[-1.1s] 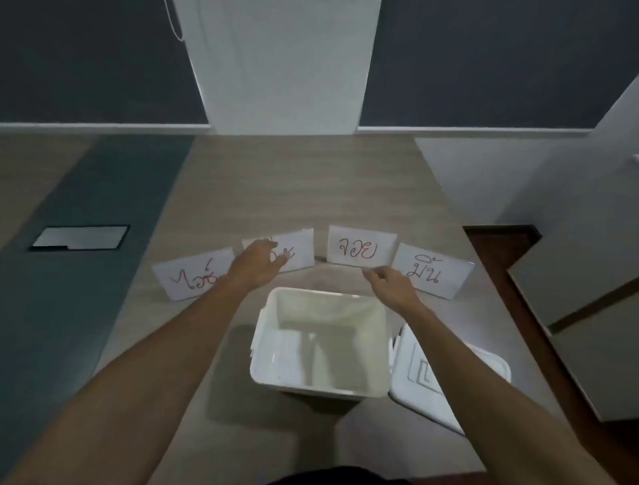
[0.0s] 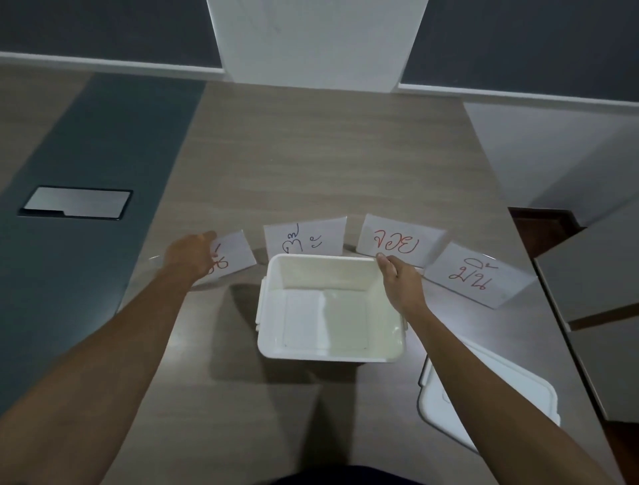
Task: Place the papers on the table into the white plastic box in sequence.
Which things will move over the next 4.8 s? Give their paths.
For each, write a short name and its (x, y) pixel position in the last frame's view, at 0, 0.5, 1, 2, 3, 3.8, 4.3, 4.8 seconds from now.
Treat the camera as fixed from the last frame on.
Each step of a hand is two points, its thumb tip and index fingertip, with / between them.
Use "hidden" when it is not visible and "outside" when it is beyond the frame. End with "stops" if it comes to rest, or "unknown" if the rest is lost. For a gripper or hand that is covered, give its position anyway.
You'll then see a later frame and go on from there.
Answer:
white paper card with red writing ไอซ์: (208, 260) (256, 228) hidden hidden hidden hidden hidden hidden
white paper card with dark writing: (306, 239) (306, 239) (306, 239) (315, 207) (331, 348) (331, 348) hidden hidden
white paper card with red writing จอย: (398, 241) (398, 241) (398, 241) (398, 241) (398, 241) (333, 239) (333, 325) (318, 340)
left hand: (209, 256)/(210, 244) (245, 220)/(241, 216) (352, 339)/(330, 356) (307, 204)/(302, 199) (308, 290)/(300, 276) (278, 276)/(277, 254) stops
right hand: (382, 256)/(379, 273) (381, 255)/(375, 271) (379, 255)/(375, 266) (387, 254)/(384, 270) (391, 246)/(385, 255) (348, 247)/(344, 239) (341, 312)/(335, 307) (325, 309)/(329, 323)

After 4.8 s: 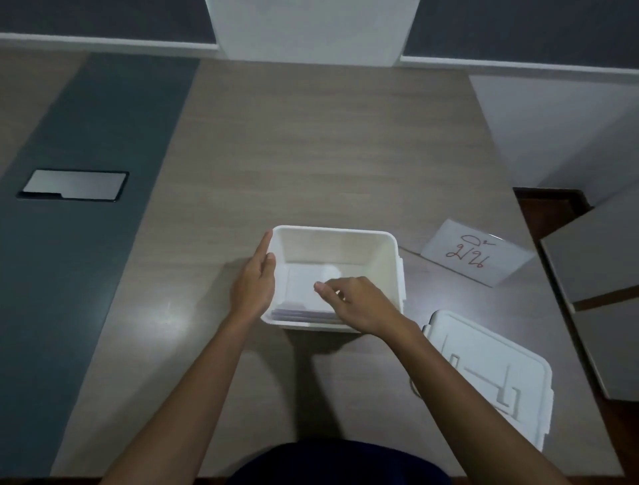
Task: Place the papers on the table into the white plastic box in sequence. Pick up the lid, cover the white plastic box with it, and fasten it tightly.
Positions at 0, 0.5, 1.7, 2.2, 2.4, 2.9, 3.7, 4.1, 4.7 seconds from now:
white paper card with red writing จอย: (312, 314) (336, 313) (336, 313) hidden hidden hidden hidden hidden hidden
white paper card with red writing มิ้น: (475, 253) (481, 254) (337, 282) (323, 306) (342, 309) (342, 309) (342, 309) hidden hidden
white plastic box: (333, 279) (336, 280) (349, 276) (345, 275) (351, 279) (390, 303) (390, 303) (390, 303) (352, 294)
white plastic lid with handle: (483, 379) (483, 379) (483, 379) (483, 379) (483, 379) (483, 379) (520, 287) (369, 266) (348, 268)
left hand: (270, 254)/(270, 231) (286, 230)/(272, 217) (286, 235)/(293, 234) (278, 237)/(284, 237) (294, 227)/(276, 219) (505, 315)/(482, 294) (489, 262)/(452, 235) (336, 261)/(298, 256) (310, 262)/(296, 272)
right hand: (319, 283)/(324, 298) (479, 249)/(494, 228) (356, 268)/(349, 265) (336, 289)/(351, 318) (395, 274)/(390, 270) (544, 372)/(568, 378) (578, 301)/(587, 312) (424, 257)/(447, 255) (395, 259)/(401, 279)

